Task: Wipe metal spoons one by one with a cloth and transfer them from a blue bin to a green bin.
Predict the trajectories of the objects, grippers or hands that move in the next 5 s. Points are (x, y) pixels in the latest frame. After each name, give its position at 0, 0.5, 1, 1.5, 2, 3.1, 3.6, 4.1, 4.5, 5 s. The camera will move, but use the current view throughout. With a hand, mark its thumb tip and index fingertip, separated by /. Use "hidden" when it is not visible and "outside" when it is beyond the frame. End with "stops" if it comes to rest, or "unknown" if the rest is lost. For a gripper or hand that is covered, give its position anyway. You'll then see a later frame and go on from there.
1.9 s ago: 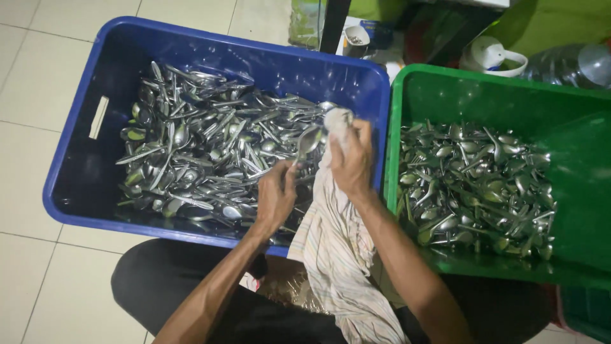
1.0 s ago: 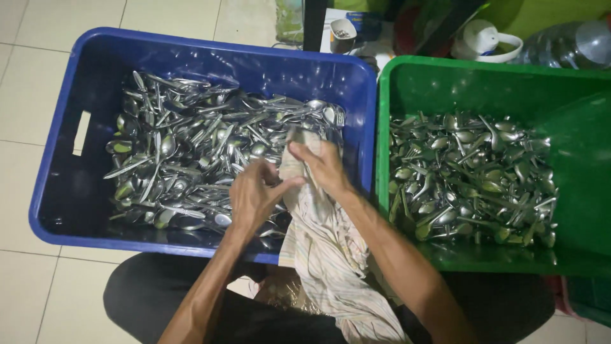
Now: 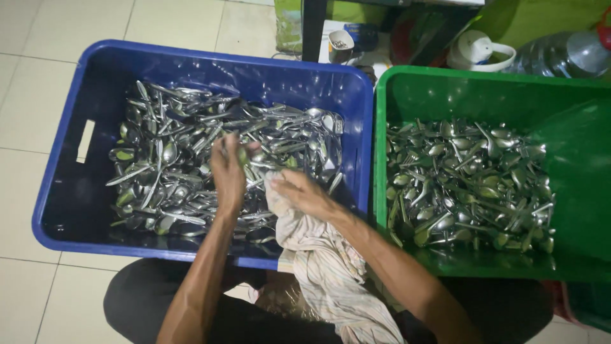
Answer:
white striped cloth: (327, 260) (325, 254) (329, 259) (336, 277) (324, 276) (328, 269) (329, 250) (338, 255) (341, 245) (331, 251)
metal spoon: (258, 167) (271, 150) (284, 166) (409, 136) hidden hidden hidden hidden hidden hidden
metal spoon: hidden hidden hidden hidden hidden hidden (246, 129) (305, 141) (266, 158) (274, 161)
left hand: (228, 136)/(240, 140) (265, 157)/(280, 157) (280, 183)/(286, 175) (378, 182)/(378, 145) (164, 143)/(166, 139) (167, 139)/(168, 120) (216, 153)/(219, 139) (286, 158)/(290, 160) (225, 150)/(231, 149) (267, 155)/(269, 150)
right hand: (272, 188)/(276, 192) (291, 153)/(291, 146) (289, 150)/(289, 148) (287, 172)/(288, 170) (285, 174)/(288, 168) (286, 174)/(287, 171) (301, 147)/(301, 140) (296, 146)/(293, 136) (344, 132)/(339, 131) (294, 159)/(290, 152)

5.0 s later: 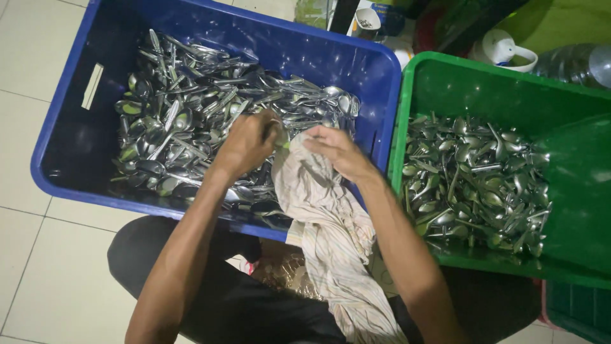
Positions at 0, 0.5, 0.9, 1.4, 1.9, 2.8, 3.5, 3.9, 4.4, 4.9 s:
metal spoon: (284, 141) (291, 142) (280, 141) (332, 96) (277, 125) (303, 138) (291, 130) (303, 138) (310, 137) (300, 134)
left hand: (278, 134)/(281, 129) (282, 127)/(284, 126) (261, 117)/(263, 116) (323, 175)/(308, 187) (287, 127)/(306, 129) (293, 148)/(311, 154) (286, 141)/(297, 144) (295, 154)/(304, 159) (299, 151)/(305, 151) (301, 128)/(310, 118)
right hand: (305, 142)/(301, 134) (294, 153)/(294, 159) (297, 162)/(294, 169) (326, 112)/(333, 111) (295, 165)/(290, 153) (333, 107)/(334, 102) (334, 115)/(334, 103) (338, 110)/(333, 106) (348, 106)/(347, 102) (299, 142)/(297, 142)

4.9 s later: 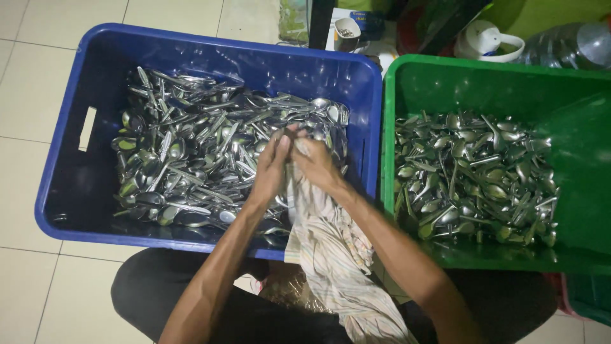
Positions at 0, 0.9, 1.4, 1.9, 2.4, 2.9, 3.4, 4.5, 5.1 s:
white striped cloth: (334, 248) (332, 254) (331, 257) (331, 257) (334, 244) (336, 247) (332, 242) (326, 234) (343, 261)
metal spoon: (290, 145) (273, 152) (268, 154) (250, 130) (297, 147) (297, 157) (306, 146) hidden hidden
left hand: (289, 139)/(298, 128) (254, 127)/(275, 126) (243, 124)/(260, 127) (265, 139)/(278, 135) (296, 155)/(304, 169) (294, 164)/(301, 165) (305, 172)/(310, 165) (312, 130)/(292, 92) (330, 198)/(352, 173)
right hand: (290, 152)/(289, 153) (289, 159)/(282, 153) (273, 173)/(276, 177) (278, 170)/(274, 171) (301, 138)/(299, 131) (299, 137)/(299, 133) (314, 133)/(315, 132) (328, 152)/(317, 123) (350, 233)/(326, 164)

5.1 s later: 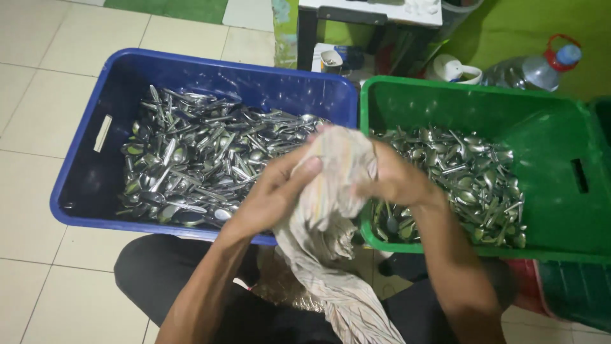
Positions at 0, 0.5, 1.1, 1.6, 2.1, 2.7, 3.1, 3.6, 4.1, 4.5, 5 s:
white striped cloth: (329, 225) (413, 252) (353, 211) (364, 207) (370, 207) (370, 202) stops
metal spoon: hidden hidden hidden hidden (225, 140) (248, 130) (280, 153) (285, 146) (274, 141) (280, 151) (284, 147)
left hand: (318, 169)/(336, 152) (401, 312)/(388, 225) (315, 232)/(318, 226) (227, 179)/(227, 182) (224, 164)/(227, 150) (239, 145)/(244, 151) (271, 156)/(279, 171) (270, 156)/(279, 171) (267, 158)/(274, 161) (274, 161)/(281, 169) (274, 162)/(281, 169)
right hand: (335, 199)/(315, 147) (463, 155)/(422, 112) (328, 96)/(337, 88) (298, 127)/(304, 118) (302, 125)/(303, 120) (305, 125)/(304, 112) (289, 125)/(286, 118) (306, 120)/(300, 114) (314, 124)/(314, 114) (293, 127)/(297, 128) (309, 122)/(312, 122)

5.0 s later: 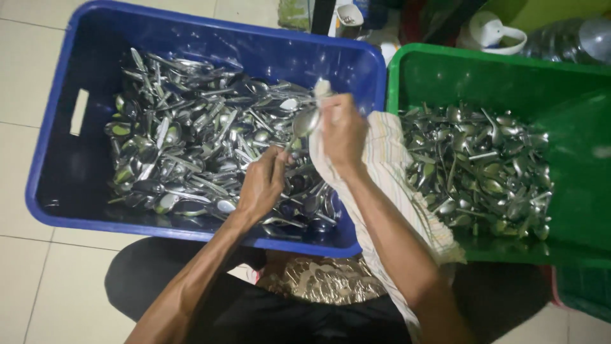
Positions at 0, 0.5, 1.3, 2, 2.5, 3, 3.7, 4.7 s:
metal spoon: (296, 137) (304, 123) (291, 123) (316, 126) (314, 138) (302, 160) hidden hidden
left hand: (285, 155)/(292, 163) (294, 150)/(306, 159) (295, 140)/(289, 135) (312, 162)/(317, 171) (279, 142)/(290, 137) (278, 139)/(283, 141) (284, 152)/(288, 152) (304, 144)/(294, 142)
right hand: (325, 105)/(328, 104) (314, 116)/(308, 108) (299, 139)/(292, 133) (312, 108)/(315, 128) (326, 121)/(324, 121) (312, 165)/(315, 169) (309, 174)/(298, 161) (314, 147)/(306, 158)

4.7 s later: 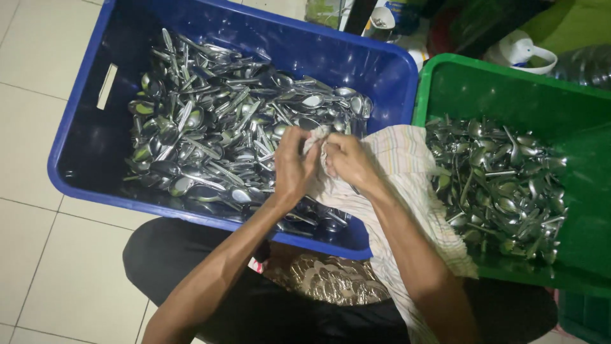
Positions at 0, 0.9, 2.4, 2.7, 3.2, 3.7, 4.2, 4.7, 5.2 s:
metal spoon: hidden hidden hidden hidden (136, 111) (288, 123) (306, 129) (306, 156) (296, 144)
left hand: (321, 141)/(313, 138) (305, 140)/(315, 142) (161, 137)/(153, 146) (160, 124)/(159, 130) (128, 114)/(125, 119) (271, 120)/(273, 128) (281, 128)/(287, 130) (284, 144)/(289, 147) (294, 134)/(285, 114)
right hand: (332, 146)/(324, 155) (322, 157)/(323, 156) (334, 112)/(354, 106) (343, 121)/(344, 110) (348, 115)/(350, 107) (353, 120)/(354, 104) (345, 124)/(342, 118) (330, 149)/(328, 151) (320, 155)/(311, 158)

